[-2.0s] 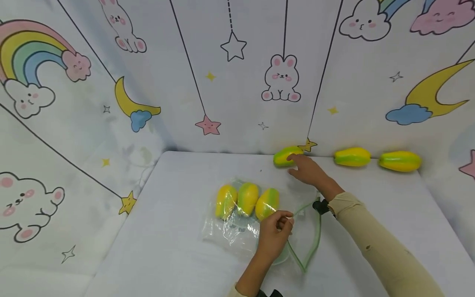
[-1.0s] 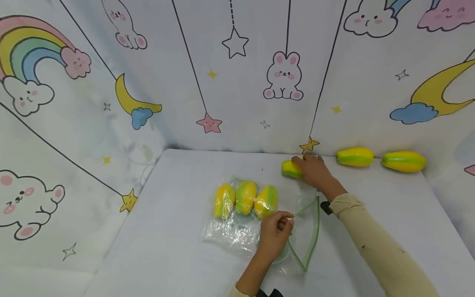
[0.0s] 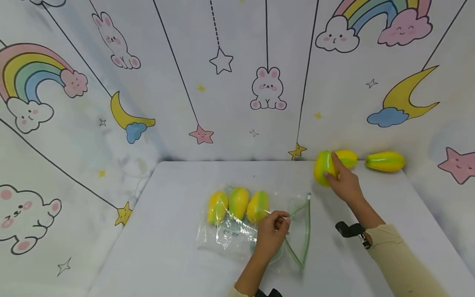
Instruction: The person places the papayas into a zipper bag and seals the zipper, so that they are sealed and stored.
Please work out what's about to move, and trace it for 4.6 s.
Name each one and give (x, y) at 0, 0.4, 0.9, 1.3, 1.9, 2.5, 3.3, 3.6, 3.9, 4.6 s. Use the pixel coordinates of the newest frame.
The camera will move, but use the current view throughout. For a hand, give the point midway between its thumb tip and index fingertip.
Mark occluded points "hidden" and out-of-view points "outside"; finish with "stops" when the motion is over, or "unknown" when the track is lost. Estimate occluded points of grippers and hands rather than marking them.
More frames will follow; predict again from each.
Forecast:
yellow-green papaya: (324, 168) (322, 189) (322, 214) (314, 232) (304, 237) (294, 223) (279, 211) stops
left hand: (293, 219) (294, 219) (294, 218) (294, 218) (299, 223) (301, 225) (302, 225) (300, 225) (291, 218) (285, 221)
right hand: (331, 162) (331, 183) (330, 208) (321, 226) (310, 228) (301, 221) (291, 215) (291, 221) (310, 212) (340, 168)

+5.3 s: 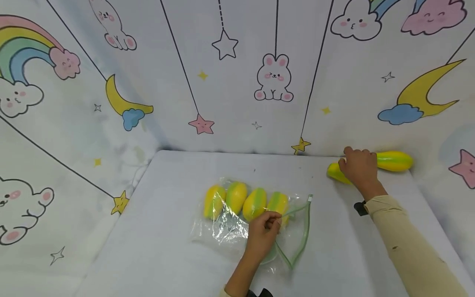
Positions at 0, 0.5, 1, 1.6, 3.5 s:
yellow-green papaya: (343, 172) (331, 198) (335, 202) (318, 248) hidden
left hand: (283, 221) (287, 221) (289, 220) (301, 223) (301, 232)
right hand: (345, 160) (332, 197) (334, 199) (312, 238) unknown

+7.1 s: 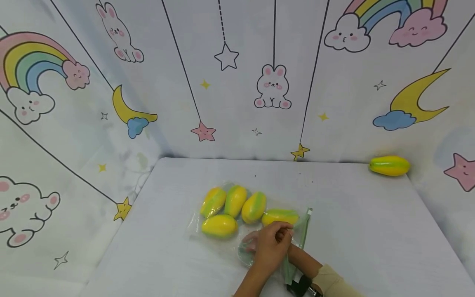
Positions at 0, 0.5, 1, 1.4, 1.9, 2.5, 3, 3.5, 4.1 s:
yellow-green papaya: (390, 166) (390, 166) (390, 166) (388, 164) (389, 163) (386, 165) (374, 164) (364, 166) (362, 175)
left hand: (296, 231) (289, 227) (289, 228) (287, 228) (287, 227) (285, 226) (284, 228) (284, 227) (287, 231)

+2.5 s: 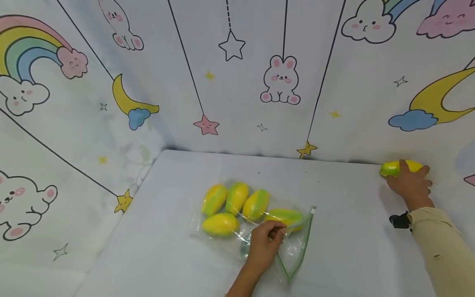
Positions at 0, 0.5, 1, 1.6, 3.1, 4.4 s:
yellow-green papaya: (402, 169) (389, 167) (377, 170) (375, 179) (352, 227) (310, 255)
left hand: (288, 230) (287, 231) (287, 230) (291, 235) (301, 228) (309, 235)
right hand: (400, 171) (396, 169) (382, 170) (381, 178) (355, 213) (306, 239)

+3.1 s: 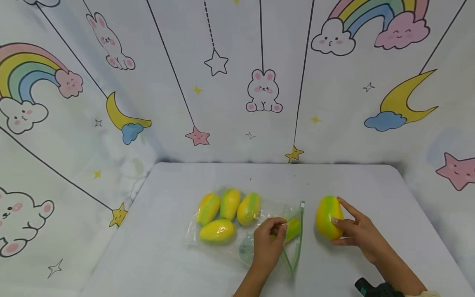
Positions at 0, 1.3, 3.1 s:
yellow-green papaya: (330, 218) (292, 245) hidden
left hand: (289, 225) (296, 232) (300, 239)
right hand: (338, 209) (295, 237) unknown

